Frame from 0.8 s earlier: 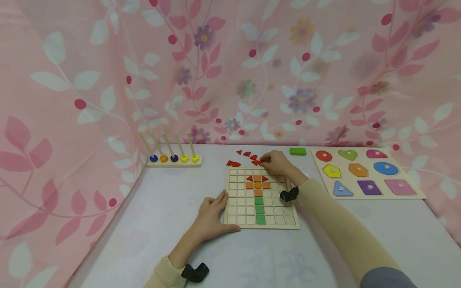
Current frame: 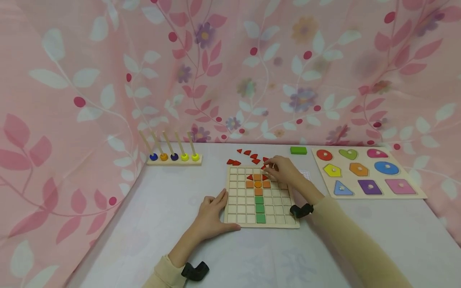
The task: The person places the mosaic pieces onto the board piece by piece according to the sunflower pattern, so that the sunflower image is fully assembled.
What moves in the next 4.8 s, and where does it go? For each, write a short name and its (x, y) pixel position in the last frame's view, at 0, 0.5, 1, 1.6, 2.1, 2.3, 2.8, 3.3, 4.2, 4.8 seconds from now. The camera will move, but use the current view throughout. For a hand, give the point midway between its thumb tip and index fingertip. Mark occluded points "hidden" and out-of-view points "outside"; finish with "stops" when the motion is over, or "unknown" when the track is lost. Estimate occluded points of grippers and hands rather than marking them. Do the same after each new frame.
small red triangle tile: (264, 166) (268, 189) stops
small red triangle tile: (240, 150) (240, 150) (240, 150) (240, 150) (240, 150) (240, 150) (240, 150) (240, 150) (242, 150) (247, 173)
right hand: (263, 169) (266, 192) (268, 192) (267, 193) (267, 191) (268, 188) (255, 166) (242, 149) (239, 150) (245, 176)

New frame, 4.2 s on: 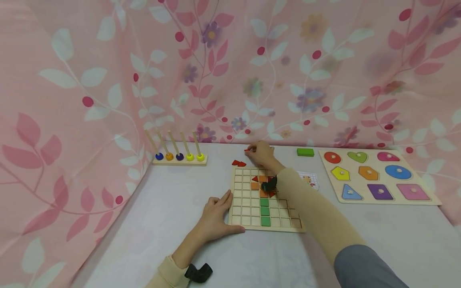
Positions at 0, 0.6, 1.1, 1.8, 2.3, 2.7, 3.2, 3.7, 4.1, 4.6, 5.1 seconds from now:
small red triangle tile: (247, 150) (253, 174) (255, 188) stops
right hand: (245, 151) (250, 177) (254, 191) (253, 195) (254, 194) (255, 188) (270, 172) (282, 157) (274, 155) (271, 161) (271, 160)

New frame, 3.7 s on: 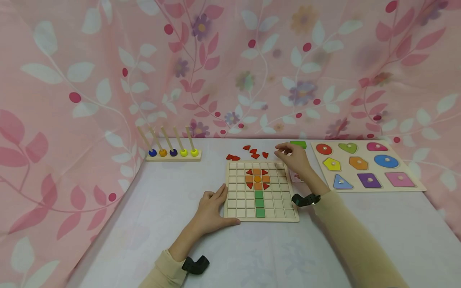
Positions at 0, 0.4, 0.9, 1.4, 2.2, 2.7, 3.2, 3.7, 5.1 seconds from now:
red quarter-circle tile: (265, 154) (265, 154) (265, 154) (265, 154) (264, 155) (265, 169) (268, 192) (268, 195) (268, 196)
right hand: (275, 151) (268, 149) (265, 155) (264, 154) (265, 155) (266, 171) (269, 194) (267, 196) (269, 189)

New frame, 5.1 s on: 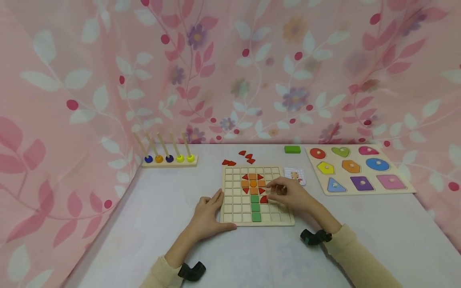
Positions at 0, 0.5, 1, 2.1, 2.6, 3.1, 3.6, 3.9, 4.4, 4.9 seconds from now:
red quarter-circle tile: (249, 156) (249, 156) (249, 156) (249, 155) (249, 155) (262, 165) (272, 191) (272, 198) stops
right hand: (265, 193) (257, 162) (250, 155) (246, 155) (246, 155) (259, 168) (271, 193) (270, 200) stops

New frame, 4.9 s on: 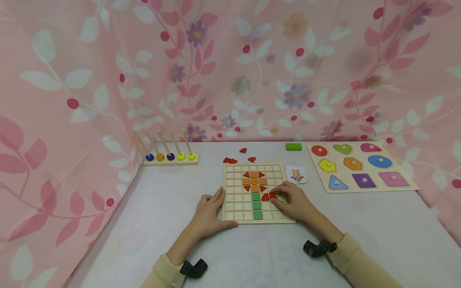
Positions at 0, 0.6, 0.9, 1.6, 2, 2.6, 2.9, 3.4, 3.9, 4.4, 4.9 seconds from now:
red quarter-circle tile: (252, 159) (252, 159) (252, 159) (252, 159) (252, 159) (252, 159) (252, 159) (250, 158) (251, 157) (256, 158) (271, 159)
right hand: (270, 198) (270, 198) (265, 199) (269, 195) (269, 182) (257, 162) (253, 160) (249, 159) (249, 158) (254, 161) (269, 162)

